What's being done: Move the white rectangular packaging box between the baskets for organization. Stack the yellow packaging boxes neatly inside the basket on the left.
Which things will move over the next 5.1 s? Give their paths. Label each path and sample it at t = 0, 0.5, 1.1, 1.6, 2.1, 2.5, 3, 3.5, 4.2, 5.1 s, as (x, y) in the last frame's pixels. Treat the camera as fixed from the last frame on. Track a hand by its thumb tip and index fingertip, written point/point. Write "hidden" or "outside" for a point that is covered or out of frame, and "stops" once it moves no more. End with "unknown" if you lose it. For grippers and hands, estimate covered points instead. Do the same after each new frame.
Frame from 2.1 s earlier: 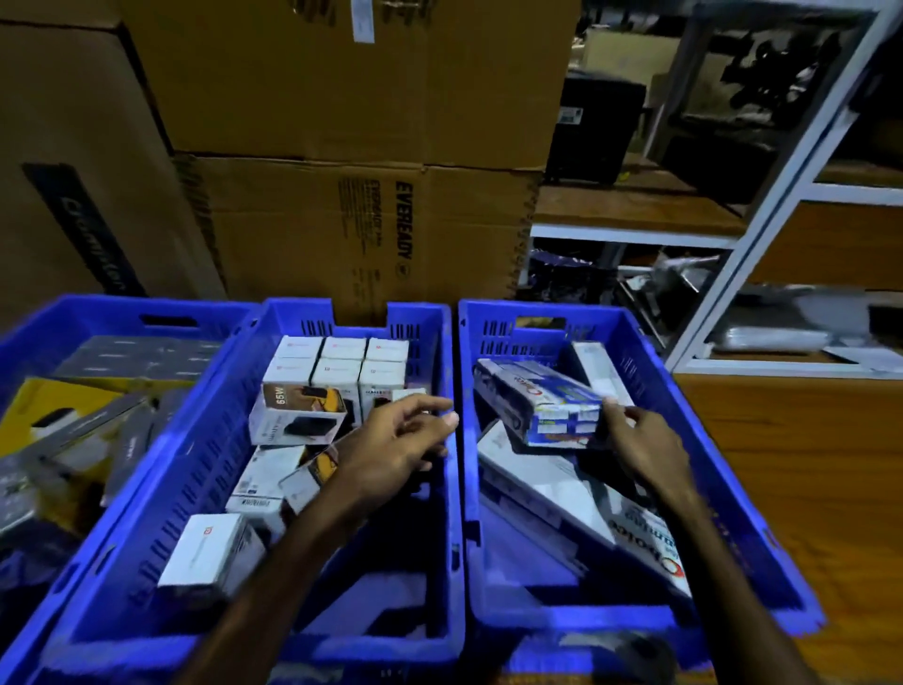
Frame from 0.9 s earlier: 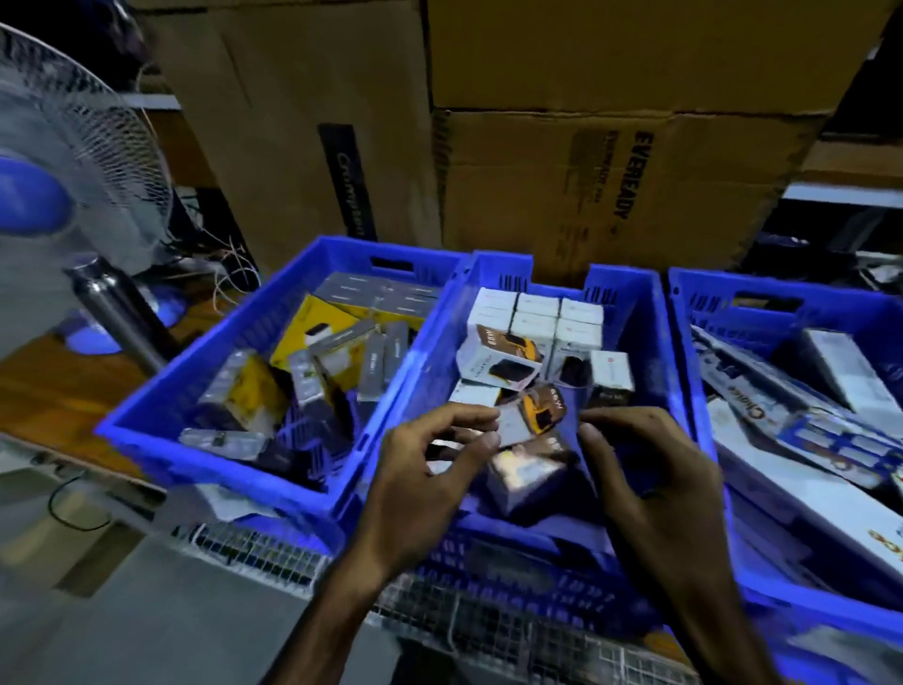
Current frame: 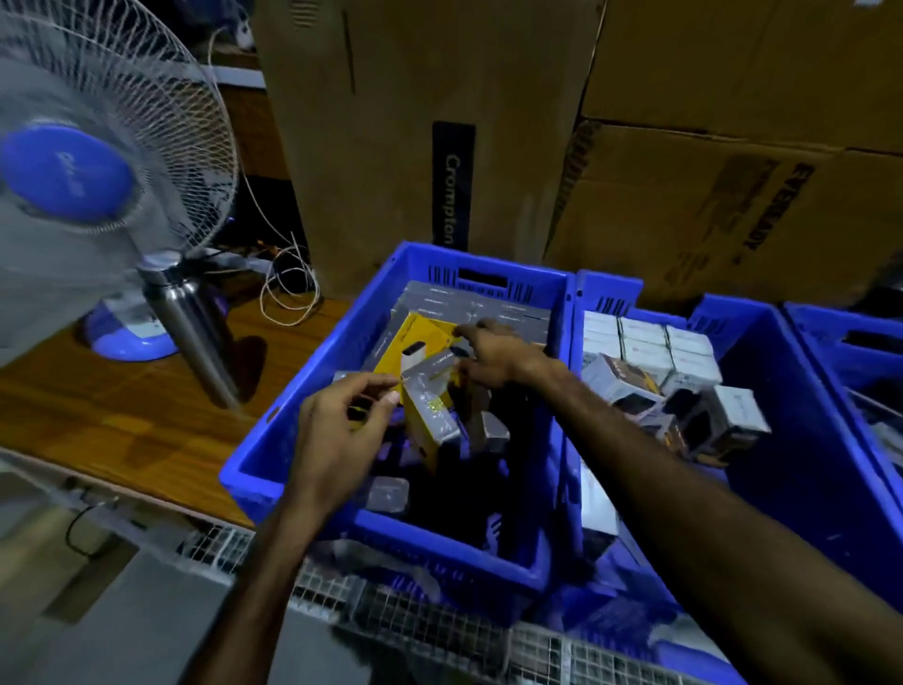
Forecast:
yellow and grey Lapcare box: (413, 346) (413, 346) (395, 369) (401, 361) (412, 328) (418, 312) (403, 316) (405, 318) (397, 326) (362, 307)
yellow and grey Lapcare box: (437, 370) (443, 365) (450, 397) (431, 434) (436, 431) stops
left hand: (391, 393)/(398, 383) (394, 355)/(398, 343) (420, 354)/(425, 306) (414, 358)/(441, 329) (391, 327)/(396, 296) (407, 332)/(403, 300) (426, 335)/(438, 305) (419, 327)/(419, 309) (414, 312)/(426, 311) (404, 446)/(427, 377)
right hand: (454, 361)/(457, 330) (453, 395)/(459, 335) (466, 420)/(464, 371) (447, 464)/(452, 418) (442, 358)/(490, 328) (450, 341)/(476, 318) (441, 340)/(450, 309) (537, 341)/(555, 324) (549, 358)/(567, 331) (547, 355)/(564, 330)

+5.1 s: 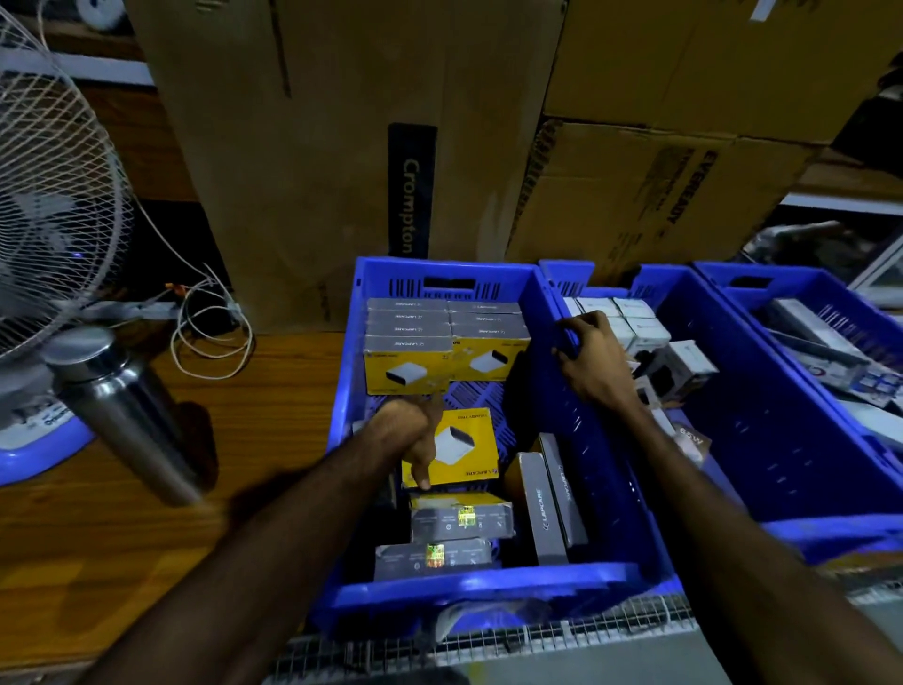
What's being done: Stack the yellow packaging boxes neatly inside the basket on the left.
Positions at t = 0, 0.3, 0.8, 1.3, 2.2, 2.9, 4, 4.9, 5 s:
yellow and grey Lapcare box: (454, 448) (461, 446) (490, 363) (496, 354) stops
yellow and grey Lapcare box: (563, 489) (563, 489) (563, 489) (563, 489) (563, 489) (572, 493) (557, 414) (459, 340) (450, 340)
left hand: (436, 480)/(427, 400) (438, 439)/(436, 391) (466, 382)/(457, 347) (480, 359)/(479, 329) (466, 362)/(479, 338) (558, 441)/(533, 403) (566, 431)/(532, 328) (437, 324)/(427, 278) (451, 332)/(440, 289)
right hand: (556, 351)/(562, 323) (557, 351)/(561, 322) (575, 351)/(562, 328) (570, 352)/(561, 333) (571, 349)/(559, 330) (590, 398)/(579, 384) (606, 382)/(597, 364) (508, 359)/(508, 334) (493, 363)/(500, 334)

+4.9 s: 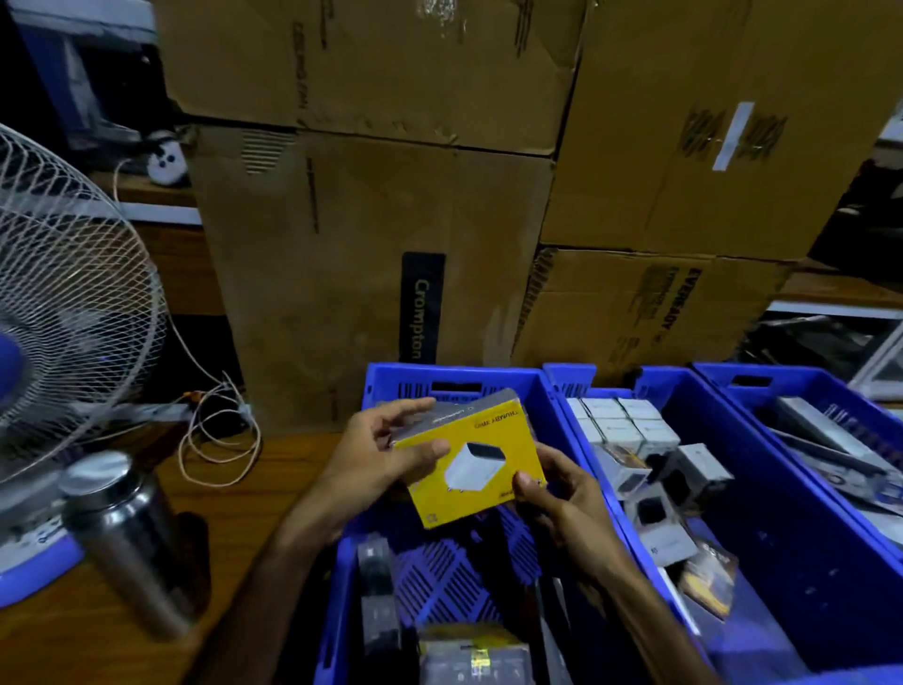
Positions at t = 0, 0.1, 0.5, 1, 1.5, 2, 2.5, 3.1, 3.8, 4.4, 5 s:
yellow and grey Lapcare box: (468, 460) (460, 460) (432, 467) (425, 478) (428, 489) (417, 492) stops
yellow and grey Lapcare box: (378, 593) (378, 593) (378, 593) (378, 593) (378, 593) (378, 593) (380, 602) (482, 509) (526, 479) (532, 473) (532, 491)
left hand: (448, 450)/(437, 399) (461, 454)/(449, 408) (438, 463)/(440, 425) (424, 469)/(423, 452) (417, 472)/(426, 451) (423, 498)/(420, 489) (396, 494)/(393, 483) (451, 492)/(446, 447) (492, 477)/(496, 442) (498, 474)/(494, 450) (496, 484)/(502, 470)
right hand: (517, 477)/(517, 449) (502, 481)/(509, 449) (526, 486)/(526, 444) (596, 529)/(594, 502) (593, 536)/(593, 506) (391, 630)/(403, 547) (381, 572)/(414, 548) (544, 523)/(542, 476) (587, 510)/(592, 457) (590, 525)/(597, 476) (591, 526)/(596, 482)

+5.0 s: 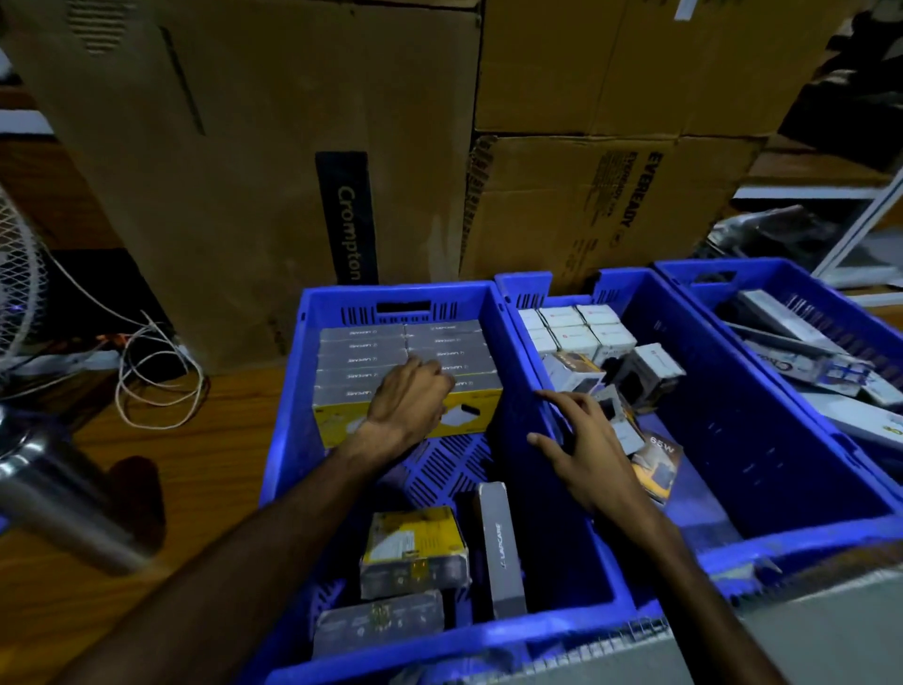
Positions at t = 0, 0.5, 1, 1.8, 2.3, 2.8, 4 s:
yellow and grey Lapcare box: (499, 548) (502, 552) (467, 442) (457, 418) (465, 413) (462, 419) (421, 441)
yellow and grey Lapcare box: (413, 552) (413, 552) (413, 552) (413, 552) (413, 552) (413, 552) (392, 468)
left hand: (443, 400)/(449, 386) (473, 510)/(500, 496) (445, 432)/(444, 396) (439, 419)/(424, 383) (452, 409)/(435, 384) (448, 420)/(441, 392) (345, 470)/(339, 427)
right hand: (533, 431)/(539, 388) (532, 430)/(539, 398) (509, 443)/(517, 401) (524, 433)/(529, 391) (527, 435)/(528, 400) (531, 438)/(528, 403) (430, 458)/(432, 425)

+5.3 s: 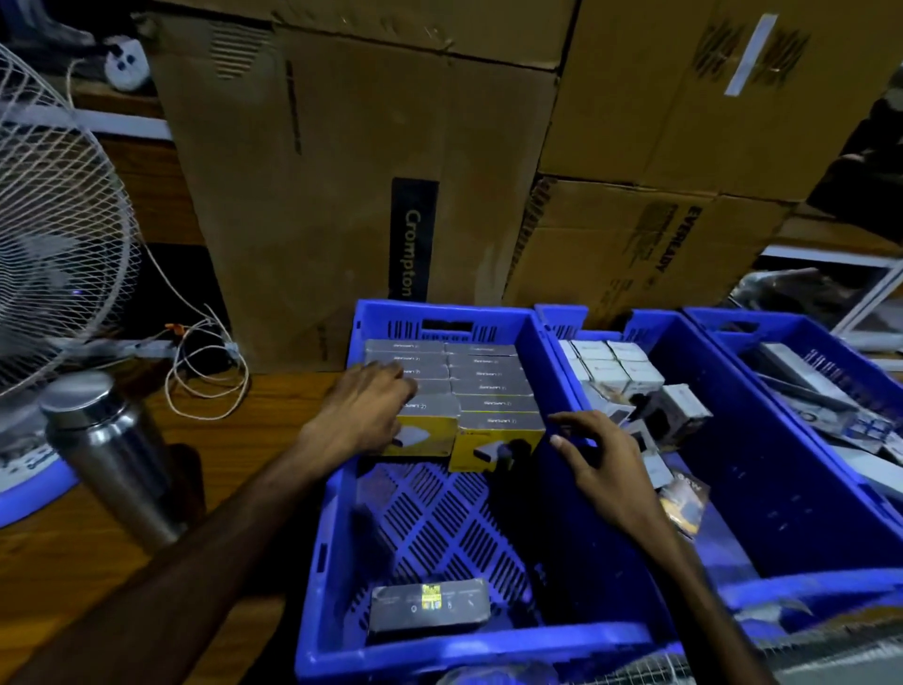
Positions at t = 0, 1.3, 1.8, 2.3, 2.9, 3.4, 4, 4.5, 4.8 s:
yellow and grey Lapcare box: (429, 605) (427, 602) (460, 485) (479, 455) (497, 451) (505, 451) (504, 456) (479, 452) (479, 452)
left hand: (405, 418)/(411, 394) (420, 499)/(414, 466) (412, 472)/(400, 418) (455, 457)/(445, 418) (494, 452)/(482, 415) (502, 454)/(493, 424) (507, 461)/(498, 414) (615, 440)/(600, 419) (616, 390)/(608, 385)
right hand: (556, 438)/(549, 420) (463, 610)/(426, 562) (518, 497)/(511, 461) (547, 490)/(536, 452) (587, 488)/(584, 465) (582, 497)/(578, 479) (622, 498)/(612, 488) (685, 437)/(681, 430) (608, 375)/(601, 378)

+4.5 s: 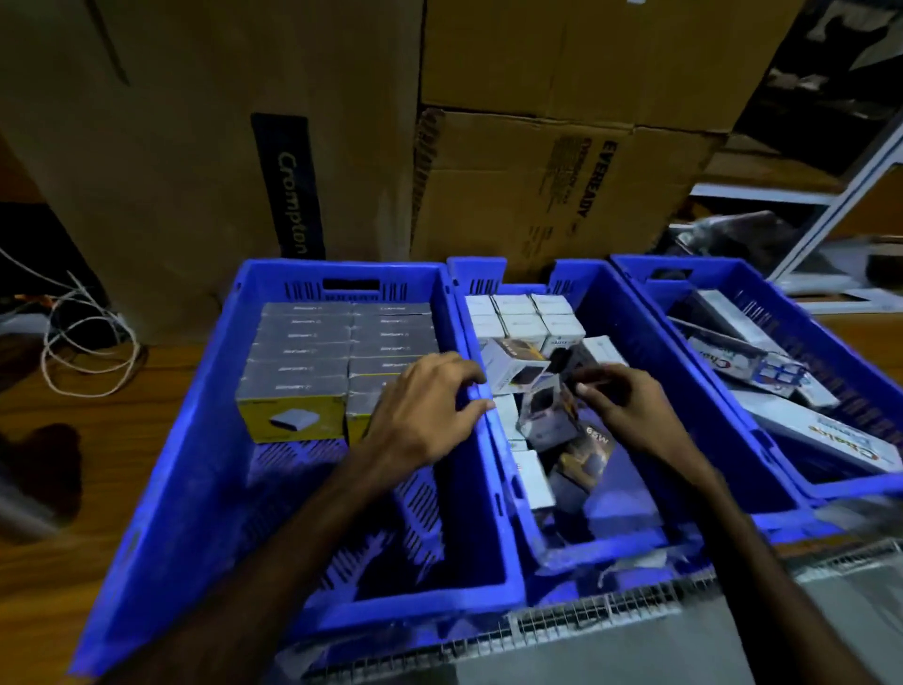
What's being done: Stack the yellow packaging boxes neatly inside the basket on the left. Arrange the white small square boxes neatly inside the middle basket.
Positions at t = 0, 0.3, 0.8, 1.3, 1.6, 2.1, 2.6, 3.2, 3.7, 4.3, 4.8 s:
small white and brown charger box: (514, 364) (520, 366) (550, 402) (602, 427) (626, 408) (631, 371) (572, 355) (554, 349) (580, 340) stops
small white and brown charger box: (598, 357) (598, 357) (598, 357) (598, 357) (598, 357) (598, 357) (598, 357) (598, 357) (598, 357) (594, 372) (589, 378)
brown and white 65W charger box: (546, 412) (546, 412) (546, 412) (628, 468) (646, 467) stops
left hand: (492, 398)/(481, 377) (501, 346)/(495, 341) (460, 347)/(452, 346) (503, 360)/(498, 356) (506, 360)/(503, 358) (567, 394)/(550, 339) (519, 380)/(522, 326) (495, 366)/(506, 329) (506, 373)/(517, 348) (521, 381)/(527, 358) (557, 376)/(558, 330)
right hand: (577, 391)/(572, 384) (505, 330)/(503, 334) (522, 385)/(514, 375) (573, 443)/(556, 410) (623, 439)/(611, 394) (602, 400)/(597, 349) (536, 379)/(533, 337) (501, 375)/(504, 342) (547, 382)/(535, 360) (604, 382)/(594, 340) (625, 392)/(595, 331)

